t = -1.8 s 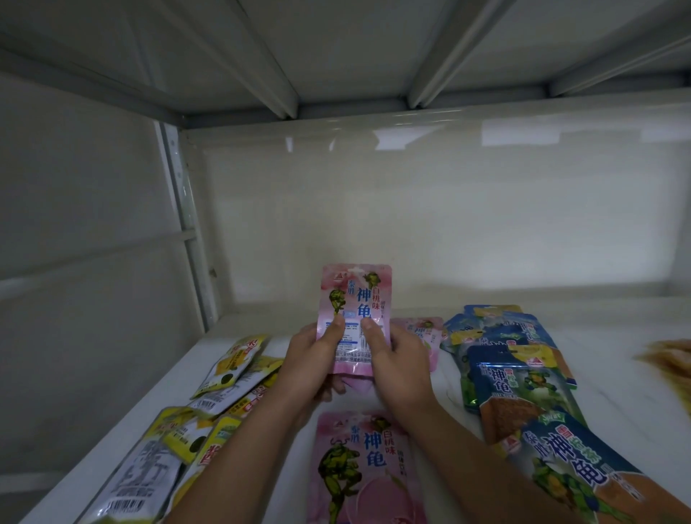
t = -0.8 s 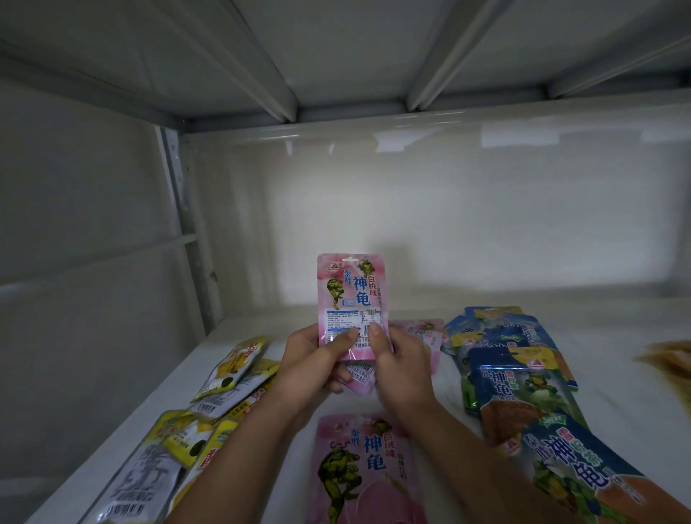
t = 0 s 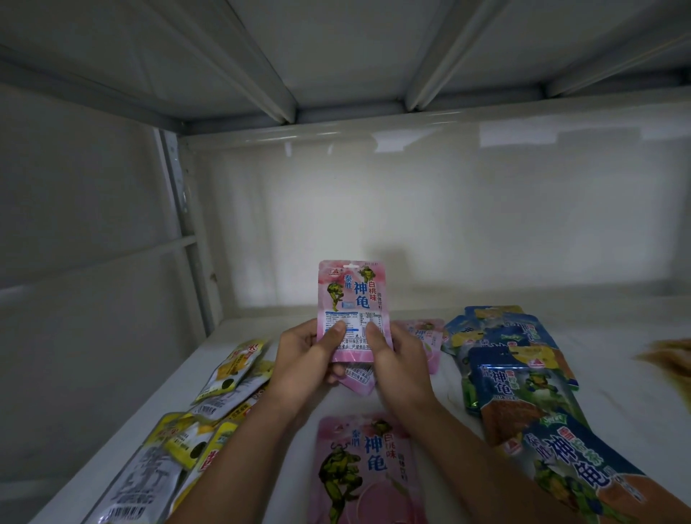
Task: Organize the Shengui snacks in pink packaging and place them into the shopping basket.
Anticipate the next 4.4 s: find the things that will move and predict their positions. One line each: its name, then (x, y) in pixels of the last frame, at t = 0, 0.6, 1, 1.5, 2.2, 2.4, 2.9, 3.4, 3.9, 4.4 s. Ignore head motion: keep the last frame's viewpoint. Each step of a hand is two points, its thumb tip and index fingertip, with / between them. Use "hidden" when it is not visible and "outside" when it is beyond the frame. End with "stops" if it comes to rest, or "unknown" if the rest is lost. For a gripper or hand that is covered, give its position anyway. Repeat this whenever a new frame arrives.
pink Shengui snack pouch: (353, 310) (364, 309) (374, 303) (370, 314) (367, 316) (372, 315) (367, 308) (356, 303) (362, 311) (367, 313)
left hand: (344, 325)/(352, 334) (354, 324)/(364, 324) (362, 315)/(371, 311) (360, 318)/(365, 316) (356, 318)/(358, 322) (361, 314)/(341, 308) (365, 296)/(372, 310) (348, 310)/(360, 305) (353, 312)/(366, 314) (357, 318)/(363, 315)
right hand: (372, 324)/(359, 325) (382, 318)/(370, 316) (390, 314)/(379, 311) (386, 317)/(377, 317) (382, 318)/(373, 317) (384, 317)/(376, 318) (393, 313)/(366, 322) (379, 322)/(379, 319) (389, 318)/(385, 345) (386, 327)/(380, 331)

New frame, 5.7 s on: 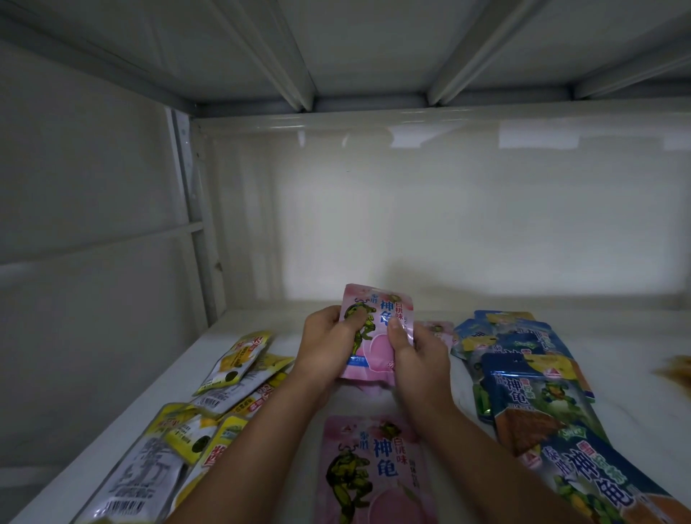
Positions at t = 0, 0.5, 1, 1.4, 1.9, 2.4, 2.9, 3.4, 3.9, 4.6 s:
pink Shengui snack pouch: (376, 334) (372, 348) (373, 351) (373, 355) (377, 334) (369, 327) (366, 325) (370, 314) (375, 314) (369, 326)
left hand: (361, 313)/(372, 319) (363, 322)/(372, 329) (364, 318)/(373, 327) (362, 318)/(368, 315) (367, 315)/(375, 322) (359, 306)/(369, 313) (361, 307)/(369, 321) (363, 315)/(373, 321) (357, 318)/(369, 328) (351, 336)/(347, 340)
right hand: (392, 314)/(389, 342) (389, 314)/(379, 344) (386, 317)/(384, 310) (405, 314)/(382, 325) (402, 313)/(388, 337) (388, 317)/(378, 348) (380, 326)/(367, 337) (382, 321)/(371, 329) (384, 314)/(375, 335) (381, 340)/(381, 332)

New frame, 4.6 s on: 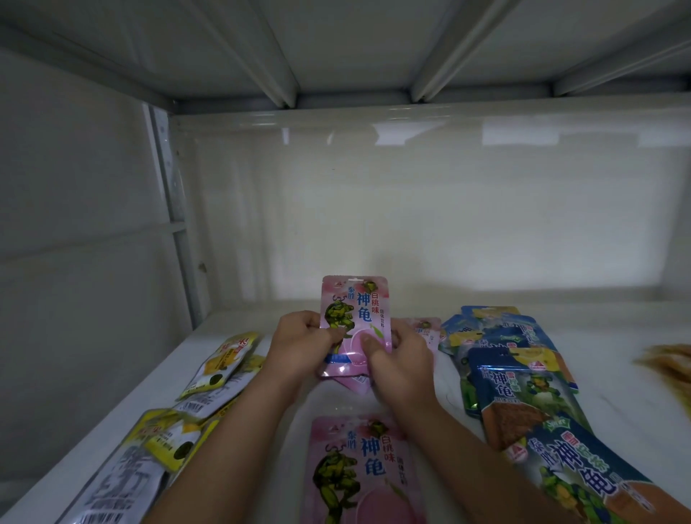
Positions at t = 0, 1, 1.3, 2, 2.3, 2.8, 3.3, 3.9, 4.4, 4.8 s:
pink Shengui snack pouch: (355, 324) (355, 358) (353, 401) stops
pink Shengui snack pouch: (362, 475) (362, 475) (362, 475) (362, 475) (363, 480) (349, 385) (343, 357) (334, 344) (348, 327) (347, 330)
left hand: (338, 334)/(334, 338) (341, 377)/(337, 396) (336, 403)/(322, 419) (326, 355)/(323, 367) (325, 346)/(328, 361) (330, 335)/(338, 342) (329, 327)/(335, 330) (325, 321)/(331, 326) (335, 339)/(346, 334) (346, 341)/(351, 333)
right hand: (368, 337)/(369, 329) (383, 364)/(373, 367) (381, 418)/(383, 436) (349, 453)/(379, 439) (356, 431)/(378, 412) (360, 337)/(365, 331) (353, 334)/(343, 335) (350, 336)/(346, 365) (362, 330)/(351, 331) (369, 327)/(354, 328)

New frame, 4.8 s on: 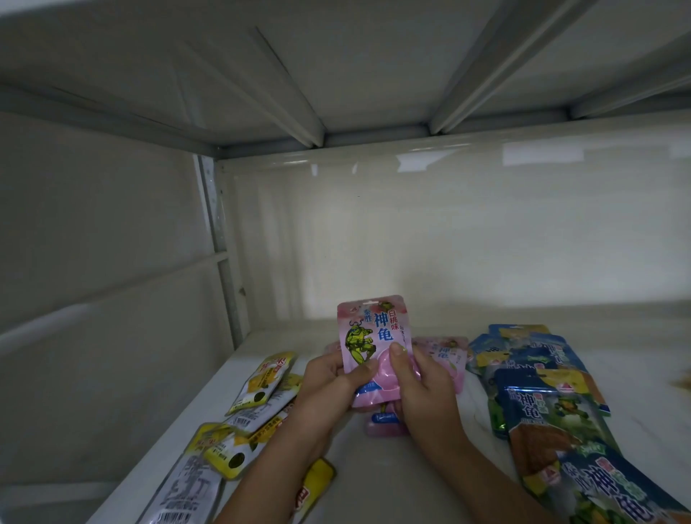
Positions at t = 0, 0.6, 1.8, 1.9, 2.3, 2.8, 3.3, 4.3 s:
pink Shengui snack pouch: (376, 350) (368, 339) (381, 331) (379, 330) (369, 330) (371, 339) (371, 340) (376, 353)
left hand: (375, 363)/(380, 355) (364, 359)/(365, 350) (384, 351)/(393, 347) (376, 350)/(390, 350) (347, 343)/(369, 343) (352, 345)/(363, 339) (356, 344)/(361, 344) (365, 348)/(369, 347)
right hand: (397, 349)/(382, 350) (397, 350)/(384, 365) (384, 360)/(382, 337) (383, 360)/(384, 336) (381, 361)/(382, 346) (380, 361)/(378, 351) (387, 357)/(377, 348) (391, 352)/(380, 348)

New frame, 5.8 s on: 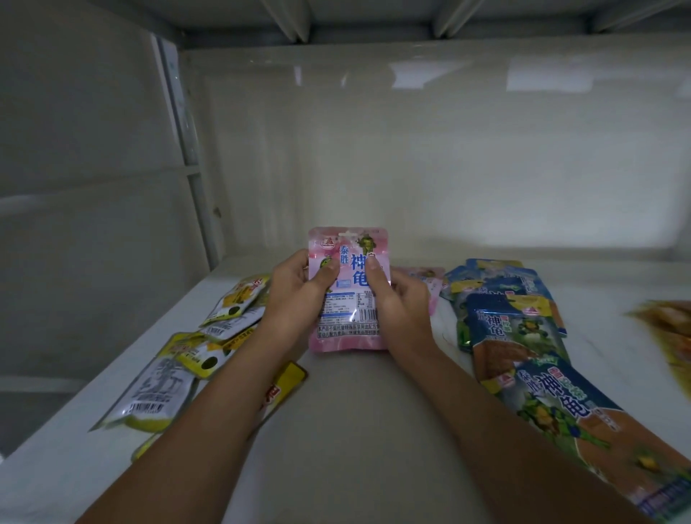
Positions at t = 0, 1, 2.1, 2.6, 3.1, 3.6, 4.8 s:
pink Shengui snack pouch: (349, 290) (347, 297) (353, 262) (351, 255) (354, 262) (355, 295) (350, 319)
blue-green Shengui snack pouch: (588, 432) (588, 432) (588, 432) (588, 432) (588, 432) (588, 432) (568, 423)
left hand: (338, 261)/(341, 260) (343, 266)/(345, 270) (342, 267)/(350, 277) (351, 278)/(355, 270) (348, 284)/(345, 272) (340, 298)/(323, 251) (503, 329)/(491, 307)
right hand: (370, 266)/(357, 279) (370, 264)/(367, 266) (366, 265)/(359, 275) (374, 264)/(362, 273) (370, 274)/(369, 270) (364, 295)/(382, 267) (540, 320)/(520, 309)

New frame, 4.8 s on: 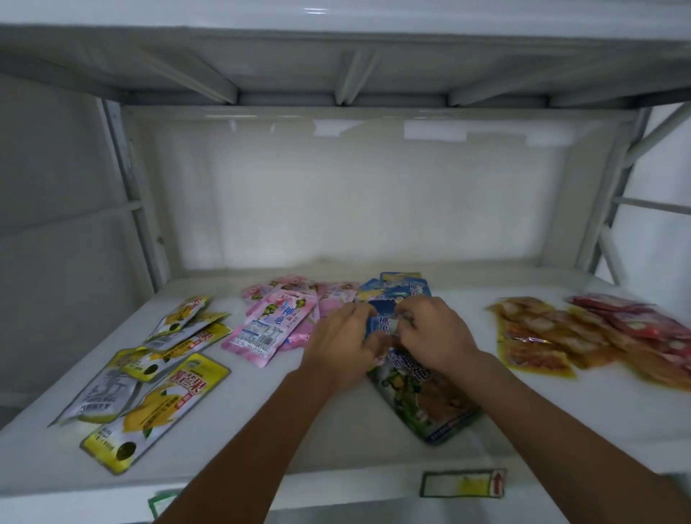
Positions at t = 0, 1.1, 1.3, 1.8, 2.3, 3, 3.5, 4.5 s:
blue-green Shengui snack pouch: (419, 387) (391, 331) (382, 323) (387, 325) (394, 314) (382, 307) (376, 292) (340, 320)
left hand: (378, 325)/(374, 310) (375, 299)/(375, 298) (364, 293)/(369, 298) (372, 294)/(381, 310) (383, 301)/(389, 316) (370, 295)/(377, 298) (363, 282)/(390, 297) (323, 318)/(328, 325)
right hand: (405, 317)/(396, 310) (403, 298)/(407, 315) (393, 291)/(403, 317) (402, 288)/(408, 315) (411, 288)/(407, 300) (396, 286)/(393, 306) (415, 277)/(384, 286) (364, 302)/(369, 320)

